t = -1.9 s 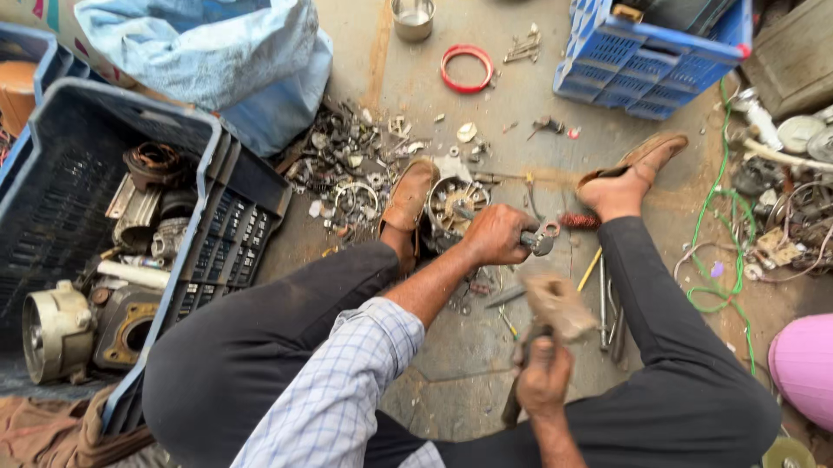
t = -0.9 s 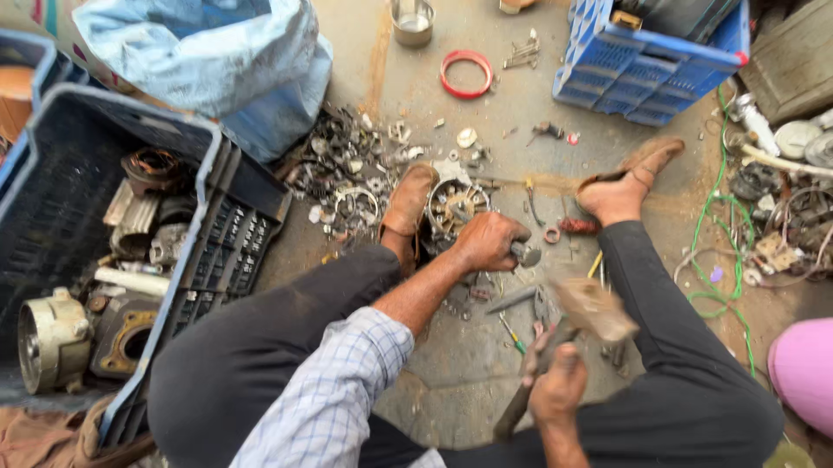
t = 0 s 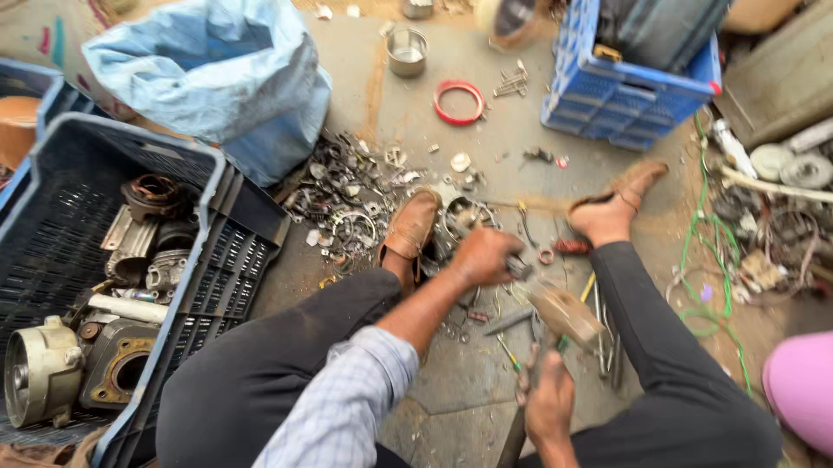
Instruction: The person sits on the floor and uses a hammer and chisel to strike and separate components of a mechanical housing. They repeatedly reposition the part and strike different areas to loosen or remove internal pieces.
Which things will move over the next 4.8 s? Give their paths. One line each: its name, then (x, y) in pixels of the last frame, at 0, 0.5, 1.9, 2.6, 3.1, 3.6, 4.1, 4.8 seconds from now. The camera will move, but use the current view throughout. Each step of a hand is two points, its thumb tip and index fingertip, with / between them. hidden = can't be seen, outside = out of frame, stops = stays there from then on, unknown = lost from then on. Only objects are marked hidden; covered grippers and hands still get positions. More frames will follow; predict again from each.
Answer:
metal-handled sledge hammer: (549, 342) (588, 322) (572, 320) (560, 323) (561, 321) (556, 319) (558, 319) (573, 332)
long flat steel chisel: (489, 251) (505, 238) (486, 257) (470, 274) (488, 275) (484, 277) (489, 267) (490, 268)
left hand: (523, 258)/(523, 243) (527, 268)/(531, 255) (497, 290)/(496, 276) (492, 305)/(490, 291) (513, 314)/(509, 291) (505, 313)/(506, 299) (526, 290)/(508, 288) (529, 288)/(512, 285)
right hand: (559, 333)/(530, 331) (602, 335)/(560, 337) (588, 328)/(550, 336) (575, 325)/(540, 336) (576, 323)/(542, 336) (572, 321)/(539, 335) (571, 322)/(539, 337) (577, 348)/(545, 346)

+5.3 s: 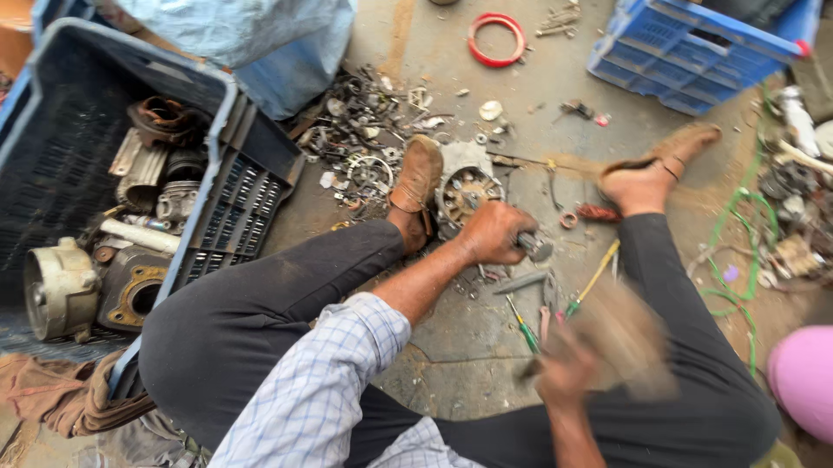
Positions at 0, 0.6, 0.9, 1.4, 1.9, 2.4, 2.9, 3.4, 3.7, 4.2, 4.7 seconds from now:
metal-handled sledge hammer: (599, 344) (573, 301) (573, 308) (565, 281) (637, 308) (584, 269) (588, 283) (579, 285) (574, 280) (563, 273) (565, 282)
long flat steel chisel: (500, 227) (492, 227) (495, 222) (494, 207) (488, 282) (455, 333) (442, 342) stops
grey metal engine housing: (466, 192) (466, 192) (466, 192) (466, 192) (466, 192) (466, 192) (466, 192) (466, 192) (466, 192) (466, 157) (465, 165)
left hand: (514, 250)/(518, 237) (507, 253)/(508, 242) (517, 245)/(514, 237) (522, 235)/(517, 226) (505, 304)/(505, 302) (467, 356)/(469, 346) (440, 272)/(452, 247) (422, 158)/(424, 141) (395, 157)/(396, 142) (433, 203)/(426, 144) (441, 218)/(444, 141)
right hand: (568, 328)/(555, 322) (577, 321)/(547, 317) (568, 321)/(543, 314) (574, 303)/(549, 308) (639, 307)/(596, 307) (550, 256)/(555, 259) (541, 263)/(552, 267) (555, 279)/(573, 278) (551, 285)/(568, 282) (547, 285)/(572, 285) (551, 291)/(578, 293)

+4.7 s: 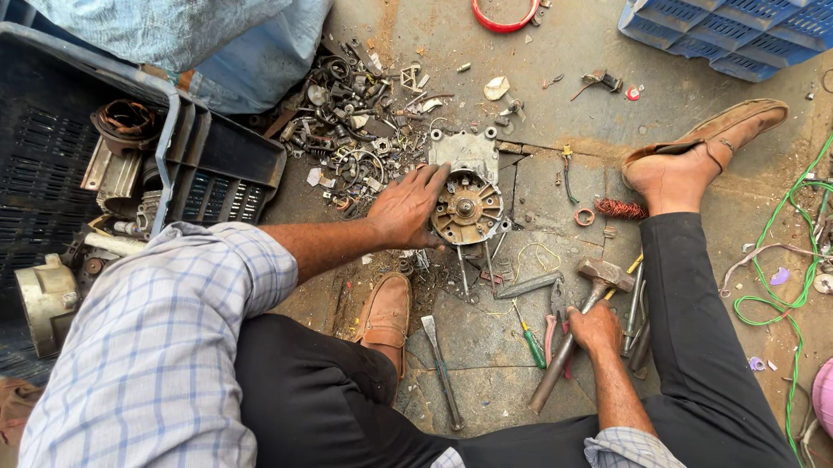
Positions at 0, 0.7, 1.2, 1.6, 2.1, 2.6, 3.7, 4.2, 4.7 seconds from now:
grey metal engine housing: (465, 198) (464, 204) (466, 207) (463, 201) (470, 229) (469, 245) (471, 222) (469, 221) (456, 229)
left hand: (439, 252)/(441, 160) (442, 261)/(467, 163) (441, 256)/(470, 170) (440, 252)/(466, 165) (446, 247)/(457, 169) (464, 209)/(442, 166) (465, 222)/(464, 196) (460, 222)/(455, 193) (453, 197)/(443, 187)
right hand: (570, 310)/(601, 310) (568, 310)/(599, 308) (569, 309)/(594, 313) (482, 266)/(478, 266) (518, 267)/(517, 251) (536, 214)/(526, 229) (568, 174)/(557, 184) (533, 247)/(533, 250) (479, 250)/(487, 256)

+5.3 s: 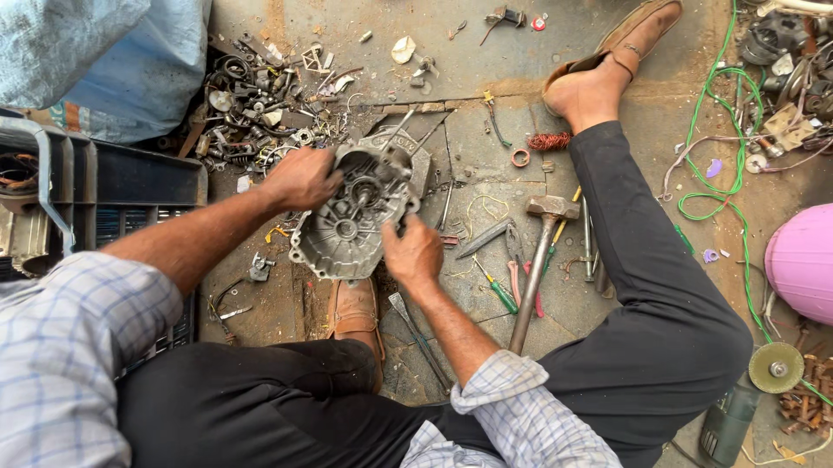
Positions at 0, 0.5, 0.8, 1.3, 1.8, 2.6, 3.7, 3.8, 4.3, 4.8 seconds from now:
metal-handled sledge hammer: (543, 247) (543, 247) (543, 247) (536, 249) (501, 254) (485, 265) (450, 248) (483, 221) (463, 244) (432, 243)
grey metal engine housing: (357, 212) (371, 218) (373, 216) (383, 207) (353, 173) (386, 204) (387, 212) (385, 199) (388, 224) (383, 209)
left hand: (340, 174)/(325, 174) (363, 184)/(335, 164) (370, 273)/(319, 210) (341, 208)/(337, 210) (296, 178)/(319, 202) (344, 208)/(338, 214) (356, 212)/(344, 226) (353, 209)/(344, 221) (349, 215)/(338, 213) (355, 222)/(341, 231)
right hand: (390, 220)/(399, 234) (406, 212)/(418, 214) (481, 229)/(496, 222) (520, 254)/(537, 255) (489, 266)/(504, 255) (479, 292)/(489, 258) (464, 251)/(467, 271) (506, 257)/(494, 278) (476, 251)/(475, 270) (461, 248)/(467, 260)

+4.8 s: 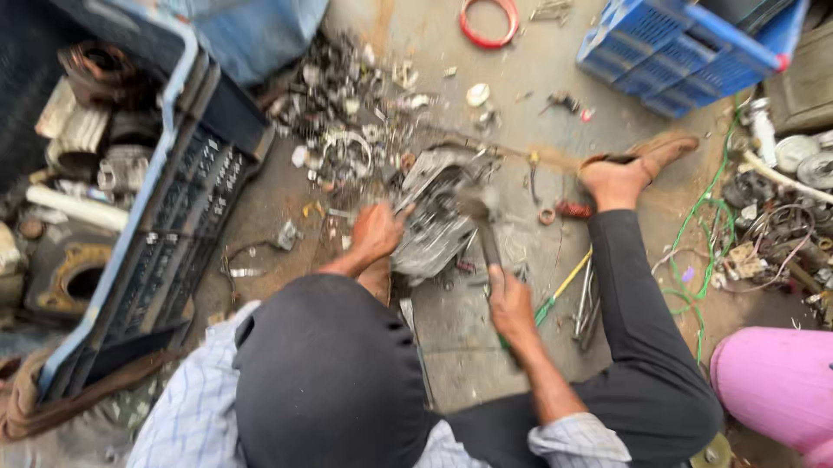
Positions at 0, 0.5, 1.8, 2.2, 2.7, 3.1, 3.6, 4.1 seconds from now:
metal-handled sledge hammer: (489, 244) (732, 310) (545, 270) (532, 273) (526, 279) stops
grey metal engine housing: (436, 212) (437, 214) (421, 217) (418, 216) (436, 217) (463, 206) (445, 204) (444, 204)
left hand: (409, 215)/(390, 221) (409, 205)/(394, 209) (407, 214)/(391, 198) (417, 195)/(396, 189) (411, 222)/(400, 197) (415, 218)/(429, 189) (409, 218)/(411, 187) (405, 251)/(405, 170)
right hand: (507, 259)/(504, 274) (618, 298)/(580, 285) (536, 280)/(525, 301) (516, 283)/(513, 301) (510, 267)/(523, 271) (508, 245)/(480, 225) (483, 230)/(487, 205) (482, 231)/(487, 211)

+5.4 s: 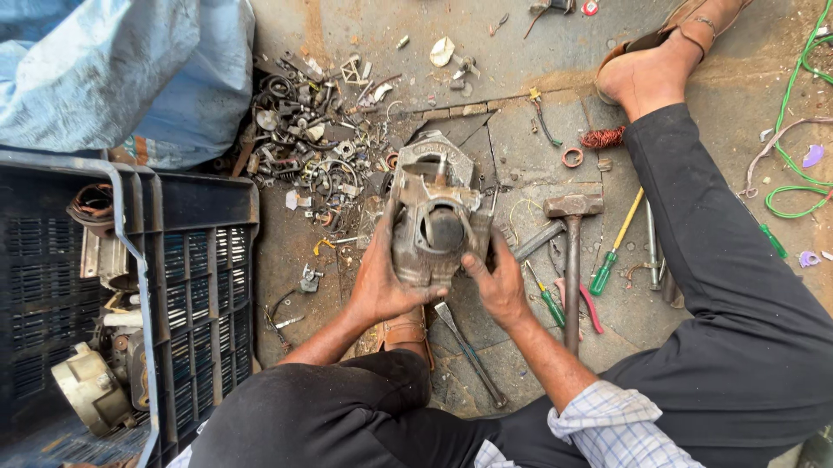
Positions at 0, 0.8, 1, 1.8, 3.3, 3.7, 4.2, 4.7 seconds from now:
grey metal engine housing: (439, 227) (437, 233) (436, 232) (433, 222) (386, 208) (380, 219) (372, 202) (423, 207)
left hand: (444, 295)/(387, 199) (445, 304)/(386, 207) (445, 304)/(385, 206) (443, 286)/(384, 192) (350, 224)/(311, 196) (375, 241)/(361, 233) (340, 187)/(355, 204) (387, 203)/(403, 214)
right hand: (467, 258)/(482, 222) (469, 272)/(497, 239) (468, 269)/(495, 237) (469, 248)/(473, 214) (453, 286)/(451, 267) (506, 285)/(507, 269) (505, 293)/(509, 275) (512, 285)/(517, 270)

